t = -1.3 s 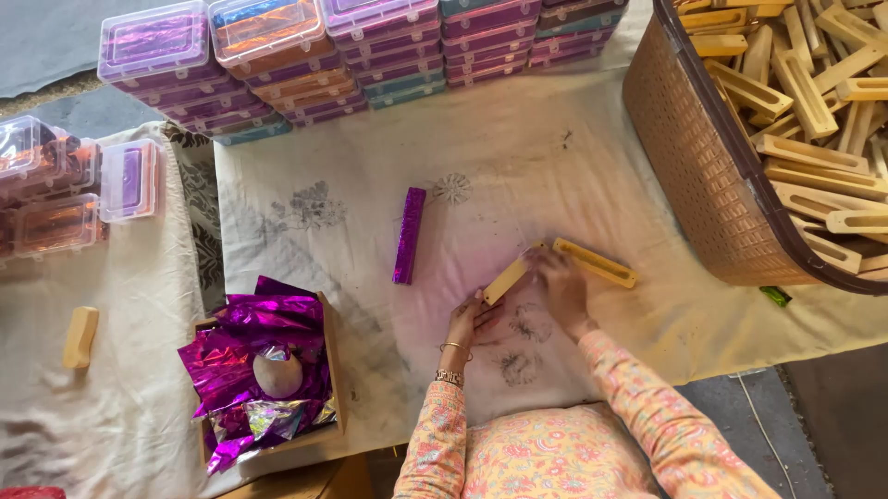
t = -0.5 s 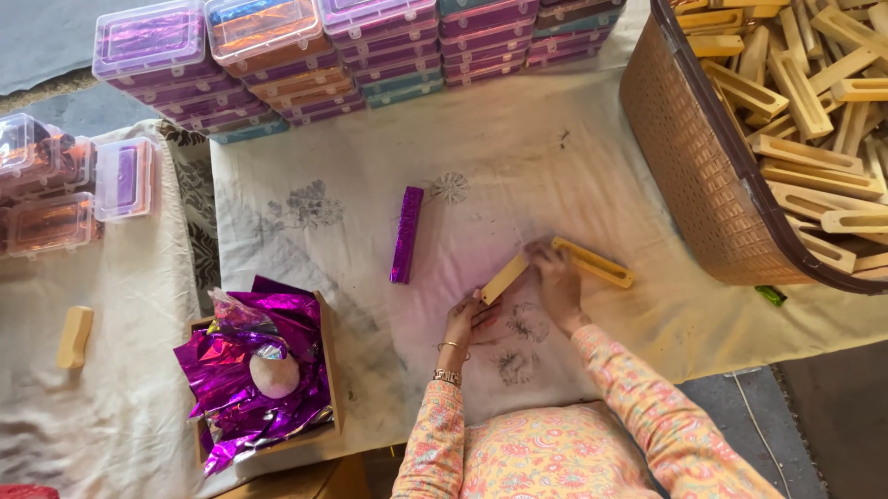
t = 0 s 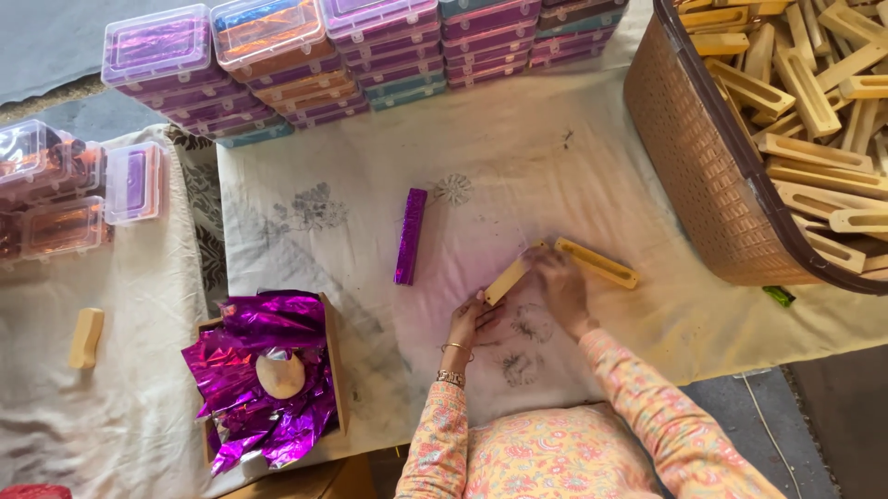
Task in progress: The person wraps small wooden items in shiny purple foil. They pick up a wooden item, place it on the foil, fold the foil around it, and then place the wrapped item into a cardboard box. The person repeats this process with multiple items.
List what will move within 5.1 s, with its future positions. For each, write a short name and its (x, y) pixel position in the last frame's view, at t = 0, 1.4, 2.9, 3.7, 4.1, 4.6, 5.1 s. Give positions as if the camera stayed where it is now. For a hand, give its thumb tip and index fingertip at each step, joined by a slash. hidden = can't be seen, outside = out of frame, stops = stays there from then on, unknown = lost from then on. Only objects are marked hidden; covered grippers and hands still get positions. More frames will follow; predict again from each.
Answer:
stained pink rag: (534, 254) (551, 249) (508, 284) (494, 301) (537, 251) (528, 261) (496, 299)
left hand: (479, 292)/(492, 295) (484, 291)/(495, 297) (493, 311)/(488, 291) stops
right hand: (539, 273)/(526, 259) (549, 257)/(543, 245) (511, 297)/(501, 280) (502, 319)/(486, 300) (539, 261)/(527, 248) (531, 278)/(517, 265) (500, 312)/(489, 299)

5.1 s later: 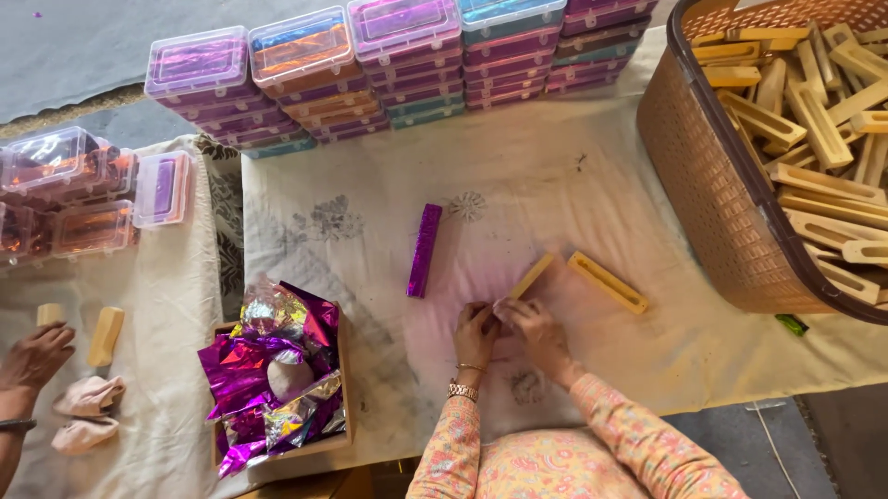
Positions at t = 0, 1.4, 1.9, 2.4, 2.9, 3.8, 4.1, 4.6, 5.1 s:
stained pink rag: (505, 309) (524, 292) (550, 271) (525, 293) (509, 309) (542, 265) (509, 309) (534, 281) (547, 264)
right hand: (509, 322)/(498, 309) (525, 309)/(514, 294) (549, 273)/(541, 259) (526, 306)/(513, 294) (518, 322)/(505, 308) (544, 277)/(532, 264) (521, 324)/(505, 307) (534, 294)/(522, 280) (546, 274)/(537, 262)

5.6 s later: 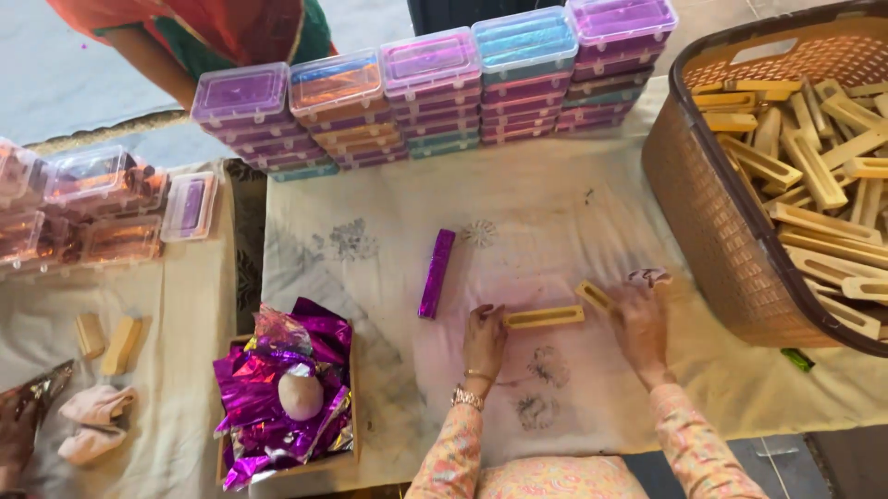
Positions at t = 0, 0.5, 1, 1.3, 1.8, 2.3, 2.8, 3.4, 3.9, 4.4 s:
slotted wooden block: (608, 304) (605, 291) (576, 318) (563, 309) (539, 316) (542, 316) (542, 316) (542, 317) (540, 316) (530, 313)
left hand: (505, 330)/(502, 307) (543, 348)/(535, 329) (550, 358)/(543, 329) (526, 334)/(523, 306) (506, 333)/(509, 311) (506, 329)/(500, 288) (504, 328)/(498, 292) (507, 334)/(497, 296) (506, 332)/(504, 297) (492, 353)/(474, 320)
right hand: (621, 311)/(622, 291) (606, 308)/(622, 278) (576, 332)/(580, 304) (575, 323)/(577, 291) (574, 323)/(570, 300) (577, 324)/(572, 301) (577, 325)/(571, 303) (575, 325)/(569, 299) (576, 322)/(569, 302) (602, 293)/(615, 269)

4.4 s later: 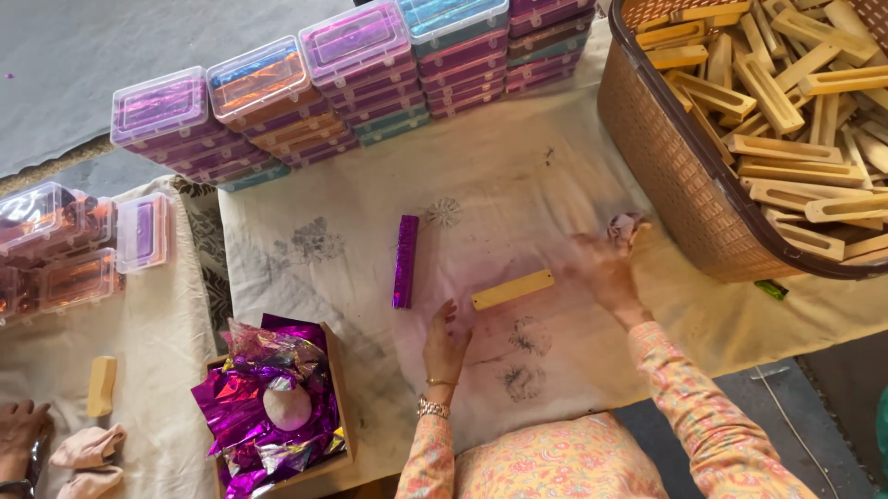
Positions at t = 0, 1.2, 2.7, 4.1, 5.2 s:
left hand: (472, 331)/(449, 302) (468, 327)/(438, 295) (483, 432)/(476, 426) (312, 473)/(314, 469) (301, 440)/(288, 450)
right hand: (571, 256)/(581, 230) (553, 303)/(550, 254) (559, 291)/(561, 244) (565, 315)/(577, 261) (336, 424)/(316, 406)

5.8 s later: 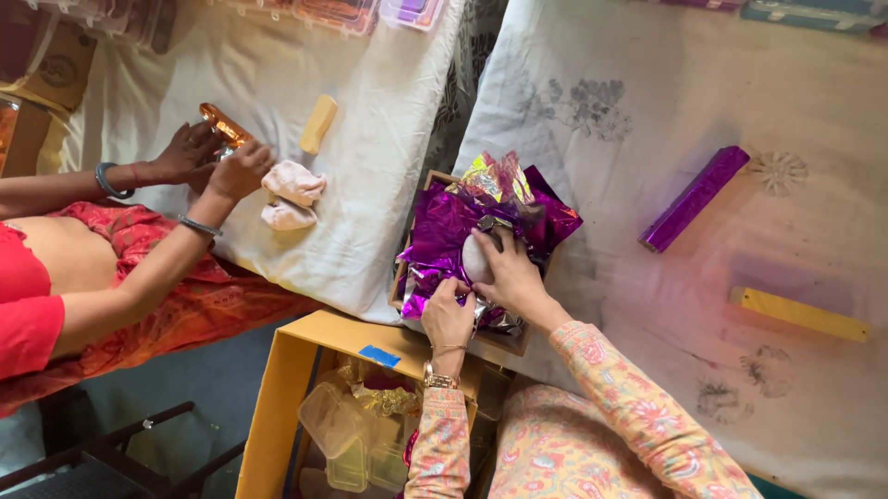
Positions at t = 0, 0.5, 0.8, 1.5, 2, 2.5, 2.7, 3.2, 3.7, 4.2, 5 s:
smooth oval stone: (480, 256) (489, 258) (488, 258) (479, 276) (483, 276) (471, 277) stops
purple and silver foil sheet: (444, 243) (446, 242) (438, 244) (426, 238) (408, 233) (508, 230) (626, 257) (716, 322) (751, 341) (793, 378) (786, 389)
left hand: (472, 292)/(464, 291) (453, 286)/(445, 288) (406, 282)/(399, 288) (398, 281)/(398, 286) (400, 280)/(400, 288) (499, 294)/(488, 265) (578, 312)/(585, 288) (650, 326)/(647, 325) (696, 338)/(672, 300) (721, 364)/(725, 342) (730, 337)/(721, 329)
right hand: (476, 287)/(476, 231) (484, 287)/(492, 231) (484, 285)/(492, 229) (485, 308)/(475, 253) (486, 302)/(489, 254) (576, 292)/(565, 275) (659, 296)/(631, 272) (793, 360)/(784, 343) (774, 391)/(777, 390) (837, 414)/(874, 369) (870, 371)/(872, 355)

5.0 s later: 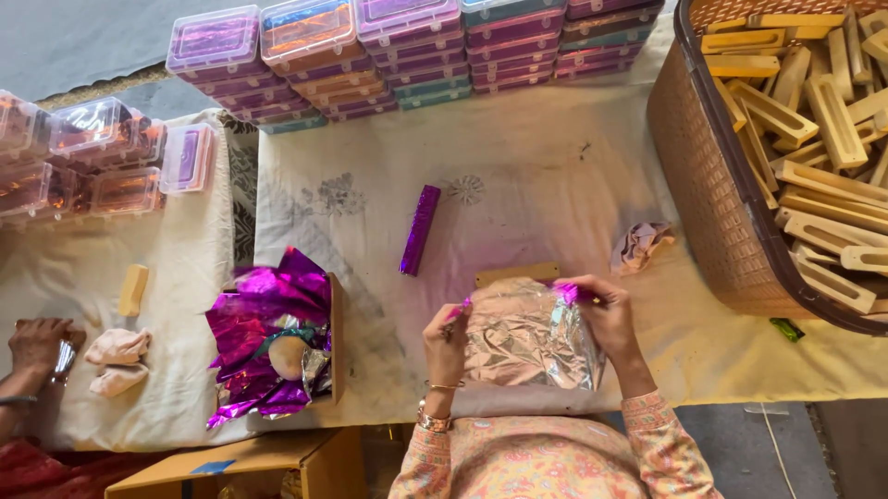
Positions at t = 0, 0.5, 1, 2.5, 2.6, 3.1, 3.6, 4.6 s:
purple and silver foil sheet: (530, 333) (530, 314) (522, 296) (508, 293) (503, 295) (500, 298) (491, 294) (517, 299)
left hand: (471, 312)/(469, 310) (452, 305)/(452, 301) (455, 309)/(457, 305) (465, 305)/(436, 271) (464, 305)/(435, 270) (459, 322)/(424, 268) (455, 314)/(423, 266) (527, 338)/(516, 325)
right hand: (571, 295)/(567, 284) (583, 281)/(576, 273) (580, 274)/(594, 275) (579, 285)/(580, 284) (576, 284)/(569, 275) (552, 318)/(550, 267) (563, 298)/(571, 268) (568, 290)/(561, 285)

